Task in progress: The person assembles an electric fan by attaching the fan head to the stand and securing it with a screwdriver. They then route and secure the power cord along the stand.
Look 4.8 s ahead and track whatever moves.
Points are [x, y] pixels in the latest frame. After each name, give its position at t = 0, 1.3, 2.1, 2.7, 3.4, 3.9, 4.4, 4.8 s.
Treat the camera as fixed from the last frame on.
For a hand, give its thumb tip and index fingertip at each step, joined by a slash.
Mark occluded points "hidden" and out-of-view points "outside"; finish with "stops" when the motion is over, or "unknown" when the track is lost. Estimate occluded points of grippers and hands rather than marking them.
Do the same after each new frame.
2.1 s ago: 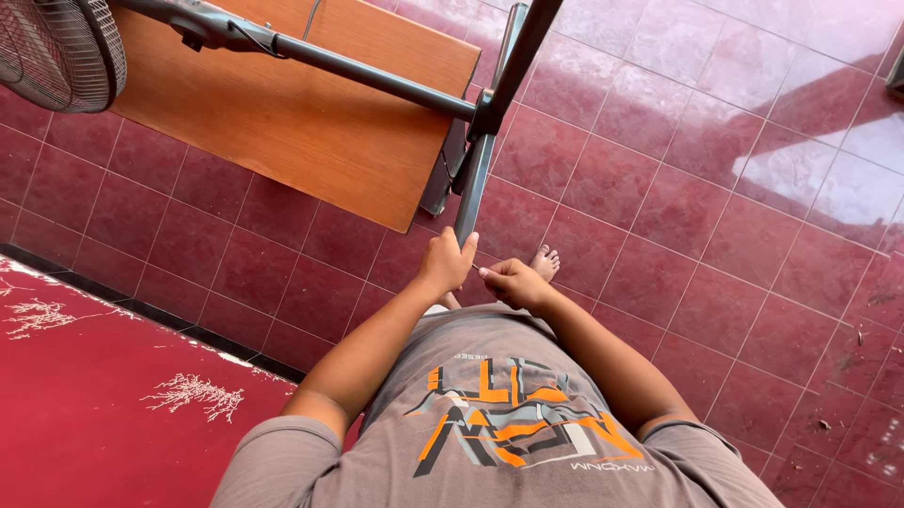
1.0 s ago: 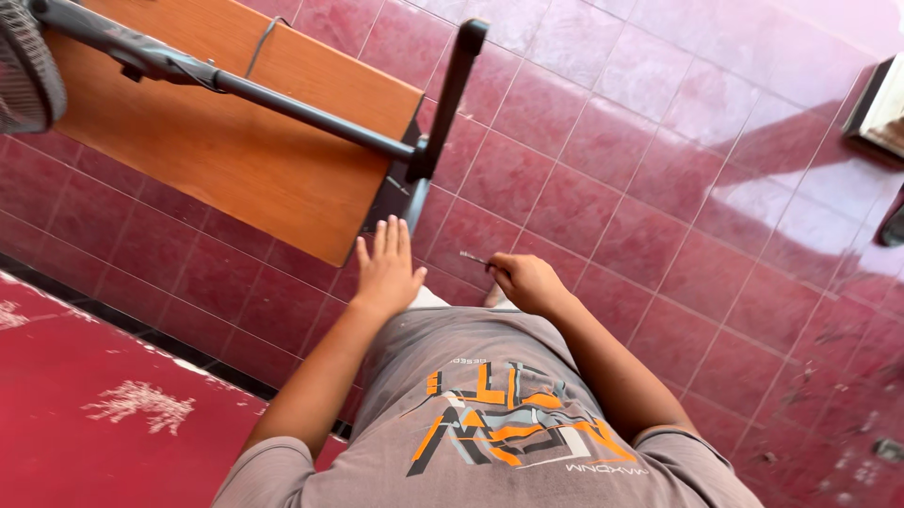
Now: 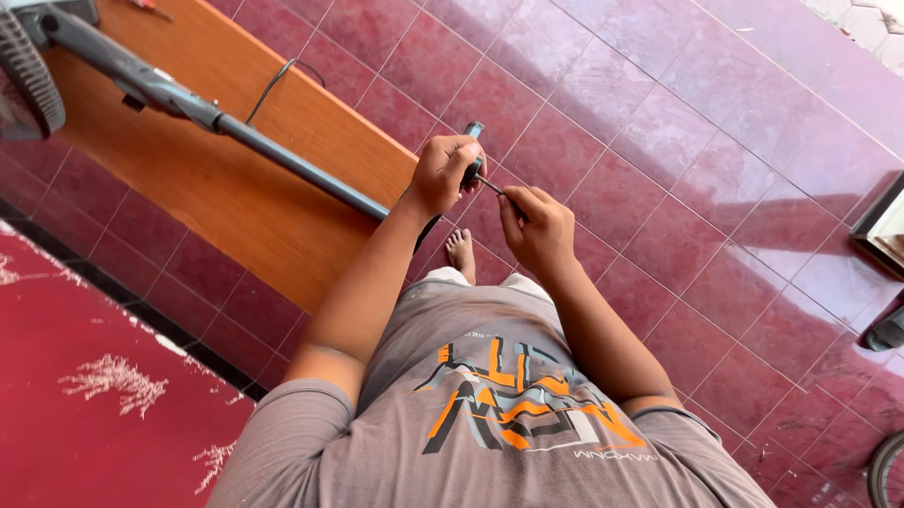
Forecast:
black-handled screwdriver: [504, 196] [510, 197] [510, 193] [507, 190] [515, 237] [530, 167] [599, 109] [570, 41]
left hand: [472, 145]/[479, 176] [475, 142]/[481, 173] [475, 139]/[480, 173] [475, 144]/[482, 175] [434, 184]/[458, 178] [425, 210]/[422, 213] [522, 157]/[524, 152] [564, 41]/[568, 31]
right hand: [503, 199]/[503, 194] [508, 199]/[509, 196] [506, 196]/[509, 196] [502, 196]/[513, 203] [508, 241]/[516, 243] [523, 172]/[530, 172] [596, 115]/[600, 118] [577, 45]/[559, 47]

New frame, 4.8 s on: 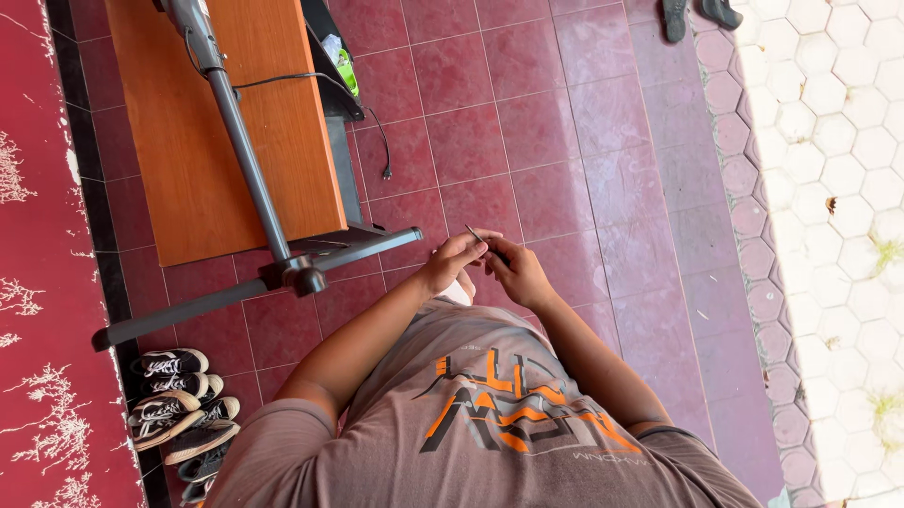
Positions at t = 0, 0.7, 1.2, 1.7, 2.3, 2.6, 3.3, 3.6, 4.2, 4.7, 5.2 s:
black-handled screwdriver: [489, 248] [500, 191] [479, 253] [388, 394] [230, 479] [156, 434] [82, 250] [134, 159] [242, 67] [245, 79] [244, 74]
left hand: [482, 245]/[500, 238] [492, 189]/[507, 178] [462, 253]/[482, 248] [387, 380]/[410, 377] [222, 462]/[250, 456] [138, 421]/[174, 414] [74, 212]/[112, 213] [145, 113]/[176, 97] [238, 76]/[245, 80] [223, 78]/[227, 72] [219, 82]/[224, 75]
right hand: [489, 256]/[480, 245] [501, 198]/[493, 198] [476, 259]/[470, 252] [384, 395]/[377, 390] [227, 484]/[220, 480] [148, 439]/[145, 438] [74, 251]/[79, 246] [130, 161]/[130, 151] [242, 73]/[240, 67] [246, 82]/[240, 78] [240, 76]/[244, 82]

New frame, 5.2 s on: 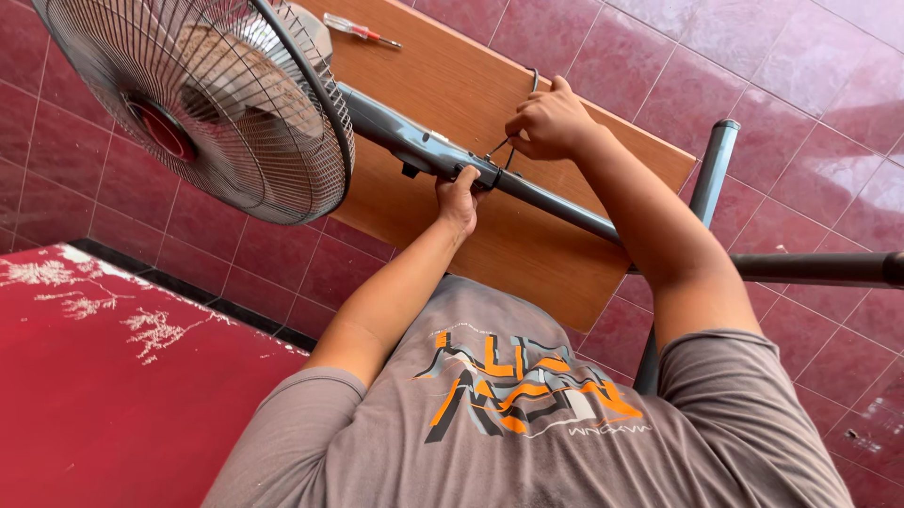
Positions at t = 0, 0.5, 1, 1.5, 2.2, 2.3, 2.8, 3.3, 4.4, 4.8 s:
black-handled screwdriver: [513, 135] [526, 144] [495, 207] [478, 218] [499, 252] [490, 261] [497, 314] [483, 312] [479, 391] [603, 334]
black power cord: [534, 80] [534, 80] [534, 80] [478, 196] [465, 236] [461, 235] [503, 296] [498, 305] [409, 330] [462, 280]
left hand: [476, 172]/[467, 163] [477, 172]/[471, 162] [397, 137]/[400, 127] [423, 139]/[412, 124] [478, 249]/[481, 254] [469, 241]/[480, 253] [488, 306]/[498, 288] [440, 329]/[442, 356] [407, 312]/[415, 327] [446, 238]/[465, 228]
right hand: [515, 139]/[518, 142] [520, 160]/[536, 157] [483, 209]/[486, 184] [474, 223]/[482, 216] [496, 253]/[479, 237] [483, 269]/[468, 253] [475, 333]/[472, 331] [473, 348]/[485, 322] [460, 401]/[467, 403] [574, 335]/[593, 341]

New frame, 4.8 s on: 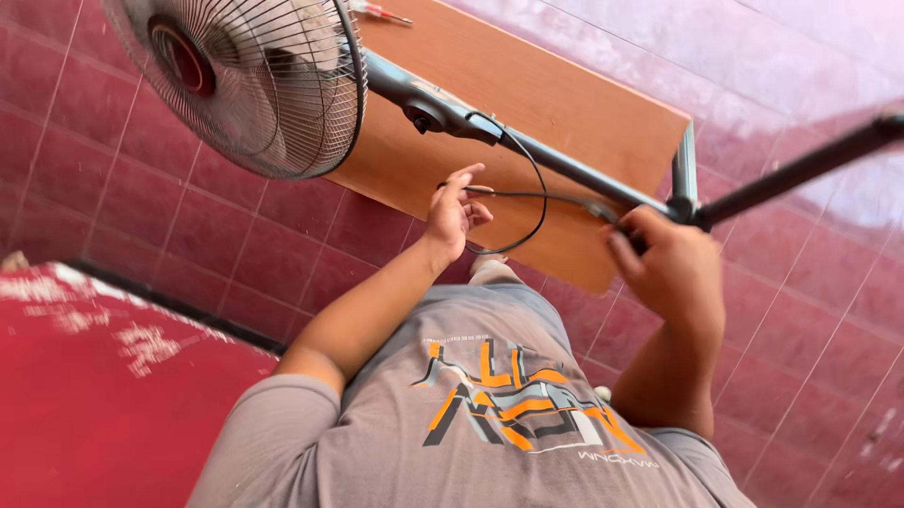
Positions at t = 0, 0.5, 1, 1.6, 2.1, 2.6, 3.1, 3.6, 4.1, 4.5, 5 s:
grey pedestal fan: [503, 134] [503, 134] [473, 116] [503, 135] [494, 128] [503, 133] stops
black-handled screwdriver: [631, 237] [604, 83] [564, 89] [523, 95] [499, 127] [500, 201] [506, 223] [506, 230] stops
black power cord: [487, 192] [456, 168] [519, 173] stops
left hand: [463, 177]/[480, 171] [453, 150]/[452, 189] [412, 87]/[395, 84] [408, 90]/[401, 89] [426, 133]/[406, 118] [468, 184]/[469, 174] [483, 199]/[492, 175] [478, 199]/[489, 164] stops
right hand: [605, 230]/[623, 236] [542, 116]/[568, 110] [454, 103]/[467, 83] [516, 57]/[528, 91] [485, 109]/[495, 116] [505, 208]/[502, 195] [512, 216]/[518, 206] [537, 213]/[560, 188] [538, 212]/[558, 188] unknown

